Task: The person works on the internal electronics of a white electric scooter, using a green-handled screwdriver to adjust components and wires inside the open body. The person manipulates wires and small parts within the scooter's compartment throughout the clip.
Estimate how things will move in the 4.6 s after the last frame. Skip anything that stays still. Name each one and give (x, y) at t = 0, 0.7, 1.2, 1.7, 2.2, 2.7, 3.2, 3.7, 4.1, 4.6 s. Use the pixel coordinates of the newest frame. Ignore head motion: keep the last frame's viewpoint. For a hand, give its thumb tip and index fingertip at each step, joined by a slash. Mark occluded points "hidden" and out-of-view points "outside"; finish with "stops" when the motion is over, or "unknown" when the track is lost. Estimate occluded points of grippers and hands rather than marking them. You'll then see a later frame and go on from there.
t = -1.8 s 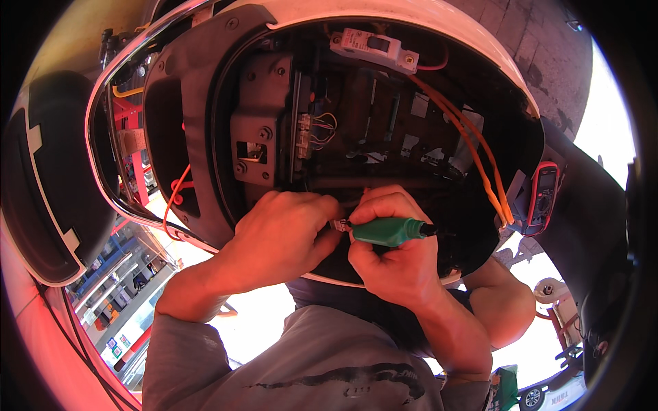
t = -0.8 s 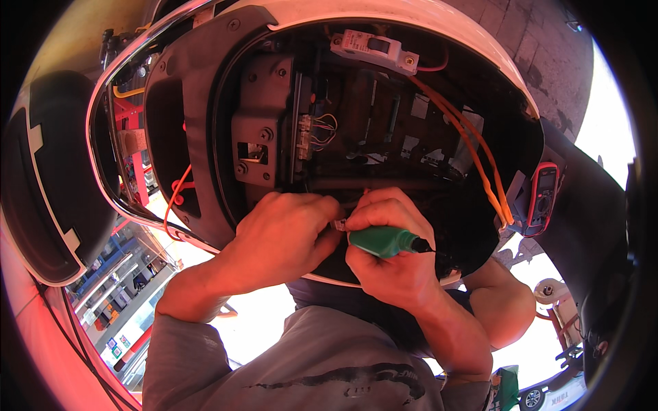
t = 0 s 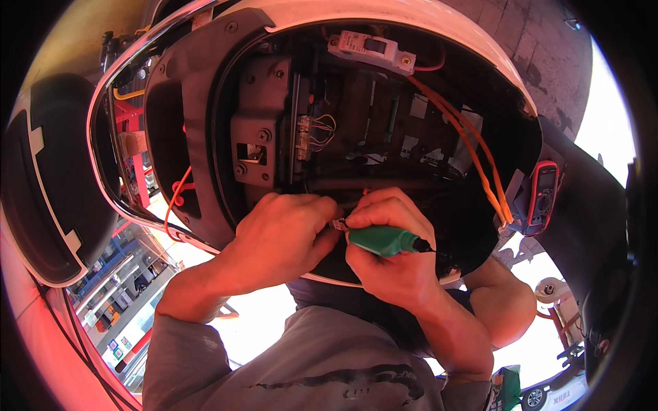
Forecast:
green-handled screwdriver tool: (386, 241) (387, 227) (387, 227) (385, 238) (388, 238) (387, 242) (387, 234) (383, 244) (387, 240) (394, 243)

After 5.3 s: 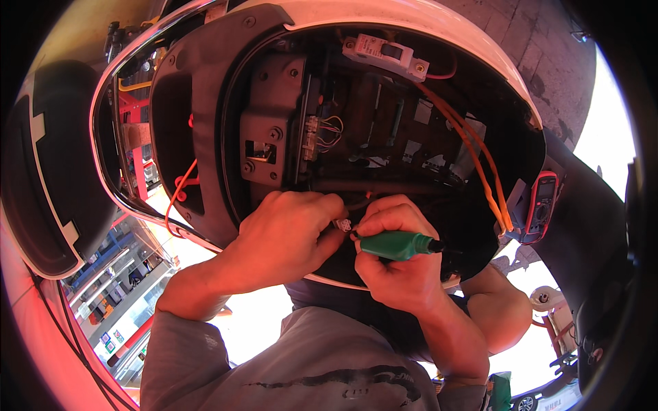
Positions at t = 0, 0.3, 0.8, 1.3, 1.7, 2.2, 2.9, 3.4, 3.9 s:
green-handled screwdriver tool: (397, 246) (397, 244) (396, 245) (395, 246) (393, 247) (393, 249) (387, 258) (397, 241) (397, 241)

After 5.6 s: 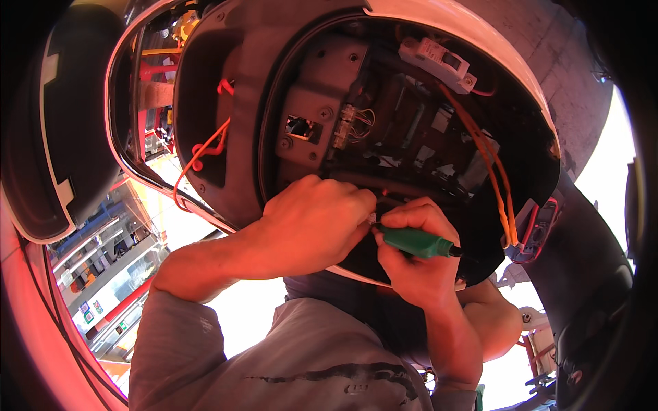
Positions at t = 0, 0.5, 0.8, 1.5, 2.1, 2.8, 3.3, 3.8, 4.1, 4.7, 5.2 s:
green-handled screwdriver tool: (416, 242) (414, 234) (413, 235) (408, 266) (418, 242) (438, 185) (436, 143) (426, 133) stops
small white wire connector: (372, 219) (370, 214) (371, 215) (372, 218) (373, 223) (382, 197) (388, 164) (378, 161) (372, 163) stops
left hand: (361, 223)/(356, 214) (365, 218)/(359, 210) (365, 220)/(360, 208) (363, 225)/(370, 209) (360, 224)/(353, 219) (356, 201)/(368, 180) (361, 167)/(365, 160) (360, 166)/(358, 159) (358, 166)/(355, 158) (361, 167)/(354, 158) (364, 167)/(357, 157)
right hand: (381, 237)/(388, 223) (382, 238)/(389, 216) (384, 239)/(391, 216) (391, 268)/(389, 234) (388, 244)/(393, 228) (387, 197)/(389, 190) (394, 157)/(390, 155) (384, 155)/(382, 149) (377, 161)/(376, 150) (383, 147)/(383, 144) (374, 159)/(376, 145)

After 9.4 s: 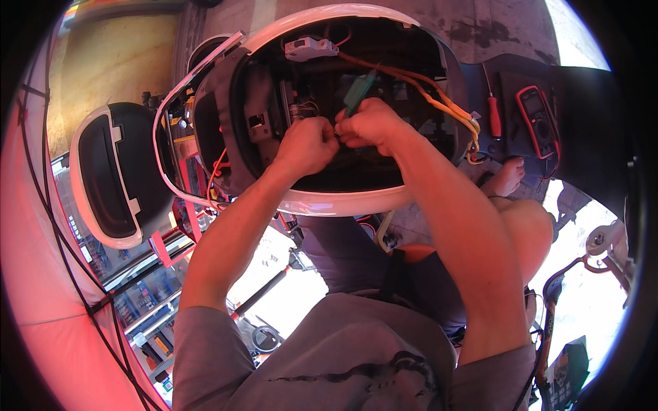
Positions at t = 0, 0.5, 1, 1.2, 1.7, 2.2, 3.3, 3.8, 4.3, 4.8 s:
green-handled screwdriver tool: (359, 90) (357, 93) (355, 93) (348, 99) (366, 146) (373, 159) (360, 151) (362, 159) stops
small white wire connector: (336, 133) (336, 133) (336, 132) (337, 139) (340, 161) (342, 167) (338, 166) stops
left hand: (331, 141)/(328, 140) (331, 140)/(327, 140) (333, 140)/(325, 135) (339, 145)/(333, 136) (334, 169)/(337, 158) (333, 175)/(339, 162) (332, 171)/(334, 161) (333, 170)/(338, 158) (331, 173)/(330, 160) (329, 173)/(331, 161)
right hand: (334, 130)/(336, 122) (335, 129)/(336, 124) (333, 131)/(335, 120) (331, 134)/(332, 125) (355, 165)/(347, 147) (367, 176)/(356, 152) (355, 165)/(350, 143) (354, 172)/(347, 152) (353, 175)/(343, 158) (350, 173)/(343, 156)

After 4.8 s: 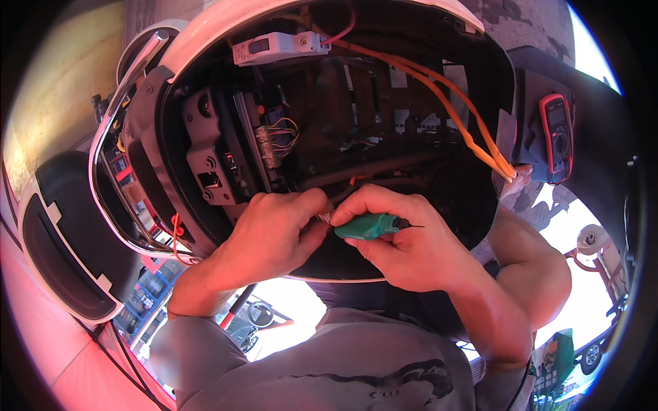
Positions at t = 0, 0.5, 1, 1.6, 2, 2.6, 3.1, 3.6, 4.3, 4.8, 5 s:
green-handled screwdriver tool: (367, 227) (367, 224) (368, 225) (370, 225) (370, 226) (369, 231) (366, 234) (367, 237) (378, 233) stops

